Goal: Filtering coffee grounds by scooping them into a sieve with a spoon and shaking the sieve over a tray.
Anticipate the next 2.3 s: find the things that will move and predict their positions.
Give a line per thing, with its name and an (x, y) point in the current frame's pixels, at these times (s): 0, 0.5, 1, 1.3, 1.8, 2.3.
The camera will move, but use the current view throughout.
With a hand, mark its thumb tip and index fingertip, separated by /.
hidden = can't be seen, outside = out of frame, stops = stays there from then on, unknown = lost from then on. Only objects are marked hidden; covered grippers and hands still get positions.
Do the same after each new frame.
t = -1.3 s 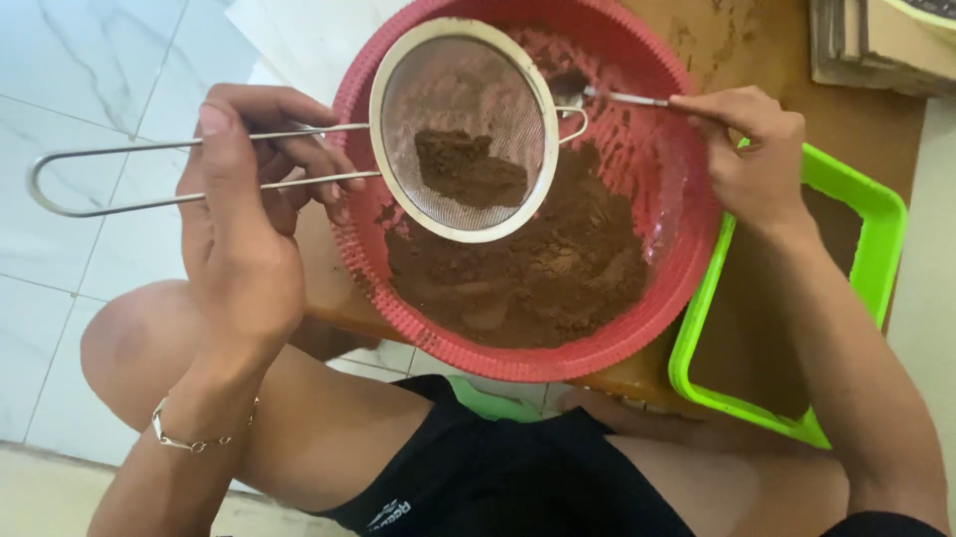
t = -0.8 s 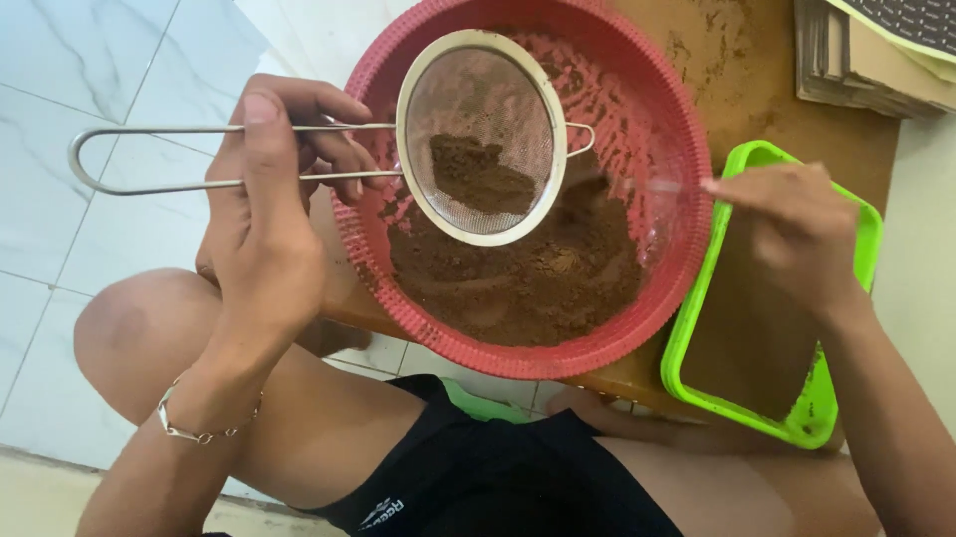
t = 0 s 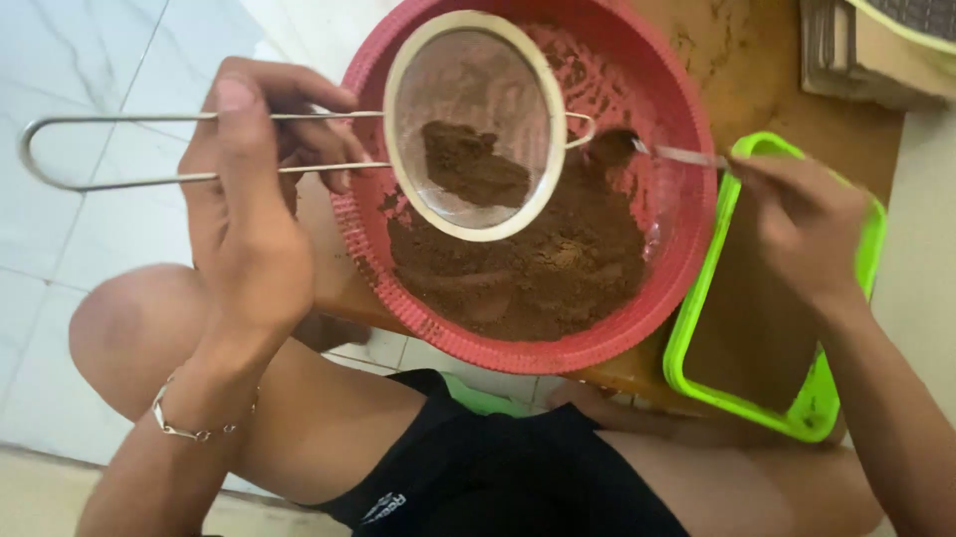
metal mesh sieve: (475, 125) (471, 127) (463, 125) (467, 146) (468, 127) (483, 119)
metal spoon: (663, 152) (648, 192) (665, 147) (662, 240) (632, 117) (656, 138)
left hand: (231, 102)/(333, 105) (216, 102)/(314, 105) (210, 95)/(306, 99) (236, 104)/(327, 120) (225, 87)/(320, 99) (221, 76)/(319, 85)
right hand: (746, 185)/(735, 157) (760, 222)/(720, 195) (759, 176)/(735, 152) (766, 280)/(731, 252) (708, 147)/(696, 116) (737, 165)/(727, 137)

